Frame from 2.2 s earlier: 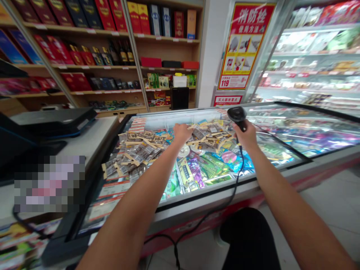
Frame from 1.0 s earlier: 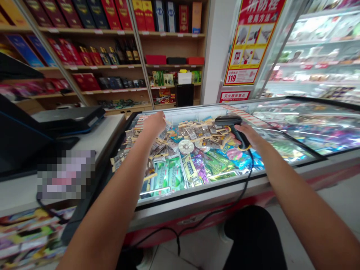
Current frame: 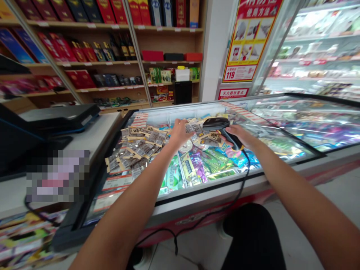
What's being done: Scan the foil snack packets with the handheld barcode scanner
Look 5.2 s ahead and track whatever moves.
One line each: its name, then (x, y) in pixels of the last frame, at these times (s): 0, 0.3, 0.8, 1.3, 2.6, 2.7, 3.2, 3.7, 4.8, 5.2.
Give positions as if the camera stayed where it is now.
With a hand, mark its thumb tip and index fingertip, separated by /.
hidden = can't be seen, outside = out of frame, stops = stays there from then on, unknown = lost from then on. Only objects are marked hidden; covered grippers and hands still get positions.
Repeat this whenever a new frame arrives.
black and yellow barcode scanner: (222, 127) (222, 128) (224, 127) (214, 131) (228, 119) (229, 119) (218, 129) stops
brown foil snack packet: hidden hidden hidden hidden (184, 127) (184, 127) (187, 128) hidden (139, 130) (110, 152)
left hand: (193, 133)/(187, 122) (194, 133)/(189, 122) (194, 133)/(189, 122) (193, 132)/(190, 123) (170, 128)/(167, 123) (179, 129)/(176, 123) (187, 131)/(182, 126) unknown
right hand: (225, 130)/(223, 136) (226, 130)/(224, 137) (228, 130)/(220, 135) (217, 136)/(216, 142) (231, 115)/(222, 121) (232, 114)/(222, 121) (221, 125)/(220, 138) (218, 128)/(215, 139) stops

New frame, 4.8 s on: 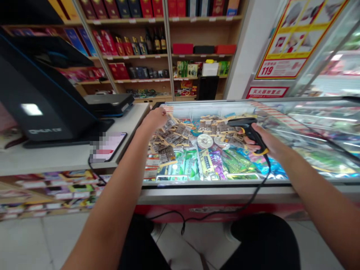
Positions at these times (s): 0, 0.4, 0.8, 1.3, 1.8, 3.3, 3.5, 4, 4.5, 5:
black and yellow barcode scanner: (248, 128) (247, 130) (249, 129) (249, 128) (249, 128) (228, 120) (229, 119) (231, 119) (238, 117) (222, 127)
brown foil snack packet: (169, 120) (144, 136) hidden hidden hidden hidden hidden hidden hidden hidden
brown foil snack packet: hidden hidden hidden hidden hidden hidden hidden hidden (219, 135) (200, 132)
left hand: (165, 119)/(168, 117) (139, 131)/(139, 127) (151, 130)/(151, 124) (188, 137)/(188, 128) (200, 137)/(199, 127) (202, 139)/(194, 133) (197, 136)/(189, 130) (187, 130)/(180, 124) (222, 149)/(217, 137) (212, 151)/(200, 140)
right hand: (250, 125)/(243, 136) (250, 126)/(243, 137) (251, 125)/(242, 134) (251, 124)/(242, 133) (251, 124)/(243, 134) (228, 113)/(222, 121) (227, 113)/(222, 121) (224, 117)/(225, 122) (229, 114)/(231, 120) (221, 122)/(219, 131)

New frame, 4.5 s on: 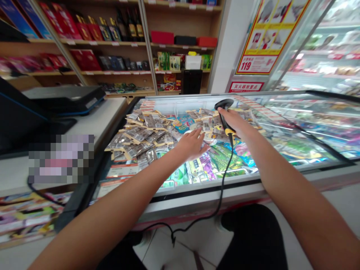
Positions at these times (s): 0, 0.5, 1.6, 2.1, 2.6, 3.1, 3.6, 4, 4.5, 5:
black and yellow barcode scanner: (224, 111) (210, 122) (221, 111) (216, 113) (213, 117) (221, 111) (232, 106) (224, 116) (222, 122) (223, 120)
brown foil snack packet: (206, 132) (186, 129) hidden hidden hidden hidden hidden hidden hidden hidden
brown foil snack packet: hidden hidden hidden hidden hidden hidden (223, 137) (207, 125) (197, 126) (198, 126)
left hand: (210, 147)/(205, 134) (200, 150)/(187, 138) (189, 132)/(184, 127) (208, 134)/(197, 126) (208, 135)/(197, 127) (192, 132)/(184, 129) (220, 148)/(221, 140) (202, 134)/(202, 126) (197, 134)/(195, 128) (196, 134)/(194, 127)
right hand: (215, 108)/(217, 114) (208, 117)/(206, 128) (218, 104)/(216, 113) (214, 108)/(209, 116) (211, 111)/(210, 120) (219, 105)/(216, 113) (228, 99)/(223, 107) (223, 112)/(220, 120) (220, 119)/(221, 130) (221, 115)/(220, 129)

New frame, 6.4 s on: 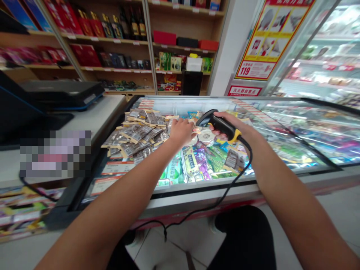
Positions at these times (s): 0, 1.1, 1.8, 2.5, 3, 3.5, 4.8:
black and yellow barcode scanner: hidden (216, 121) (227, 109) (230, 108) (224, 118) (225, 126) hidden
brown foil snack packet: (232, 160) (232, 160) (232, 160) (230, 158) (207, 132) (199, 131) hidden
left hand: (196, 133)/(191, 129) (195, 131)/(195, 127) (201, 134)/(201, 132) (228, 169)/(233, 154) (202, 142)/(203, 133) (189, 132)/(197, 133) (213, 134)/(212, 136)

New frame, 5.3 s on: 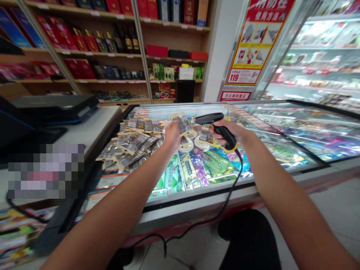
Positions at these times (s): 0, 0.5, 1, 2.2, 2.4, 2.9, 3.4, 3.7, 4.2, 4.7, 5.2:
black and yellow barcode scanner: (217, 124) (217, 127) (216, 125) (216, 122) (213, 122) (203, 134) (219, 130) (217, 132) (215, 116) (210, 125) (211, 124)
brown foil snack packet: hidden hidden hidden (191, 130) (183, 136) (175, 136) (176, 139) (176, 141) (176, 141) hidden hidden
brown foil snack packet: hidden hidden hidden hidden hidden hidden hidden hidden (213, 139) (185, 121) (182, 120)
left hand: (177, 121)/(181, 121) (175, 120)/(178, 121) (183, 127)/(186, 123) (187, 134)/(193, 131) (180, 129)/(183, 129) (172, 127)/(173, 128) (178, 128)/(181, 124) (203, 146)/(203, 147) (207, 138)/(207, 144) (175, 119)/(178, 121) (172, 119)/(175, 121)
right hand: (213, 125)/(213, 132) (213, 127)/(215, 135) (208, 127)/(213, 131) (213, 129)/(209, 127) (212, 134)/(212, 132) (206, 143)/(202, 139) (218, 139)/(221, 135) (221, 143)/(221, 139) (211, 126)/(210, 123) (210, 135)/(212, 134) (210, 136)/(212, 133)

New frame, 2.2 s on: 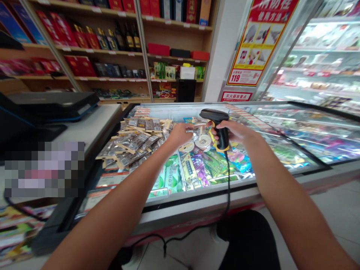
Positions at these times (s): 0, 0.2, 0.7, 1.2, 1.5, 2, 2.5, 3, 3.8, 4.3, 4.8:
black and yellow barcode scanner: (218, 122) (215, 122) (205, 134) (220, 131) (218, 132) (217, 115) (212, 125) (213, 124) (227, 120) (223, 121) (218, 115)
brown foil snack packet: (193, 130) (184, 135) (177, 135) (177, 138) (177, 141) (177, 141) hidden hidden hidden hidden hidden
brown foil snack packet: hidden hidden hidden hidden hidden (215, 139) (187, 121) (184, 119) hidden hidden hidden
left hand: (188, 134)/(195, 131) (181, 128)/(184, 129) (173, 126)/(174, 127) (180, 128)/(182, 124) (204, 146)/(204, 147) (209, 138)/(208, 144) (176, 118)/(179, 121) (174, 118)/(177, 120) (187, 128)/(189, 127) (193, 133)/(192, 135) (197, 127)/(197, 131)
right hand: (215, 129)/(210, 127) (214, 134)/(213, 132) (207, 143)/(203, 139) (219, 139)/(222, 136) (222, 143)/(223, 139) (212, 126)/(212, 122) (212, 135)/(214, 134) (212, 136)/(214, 133) (221, 126)/(224, 127) (219, 130)/(222, 128) (211, 125)/(213, 125)

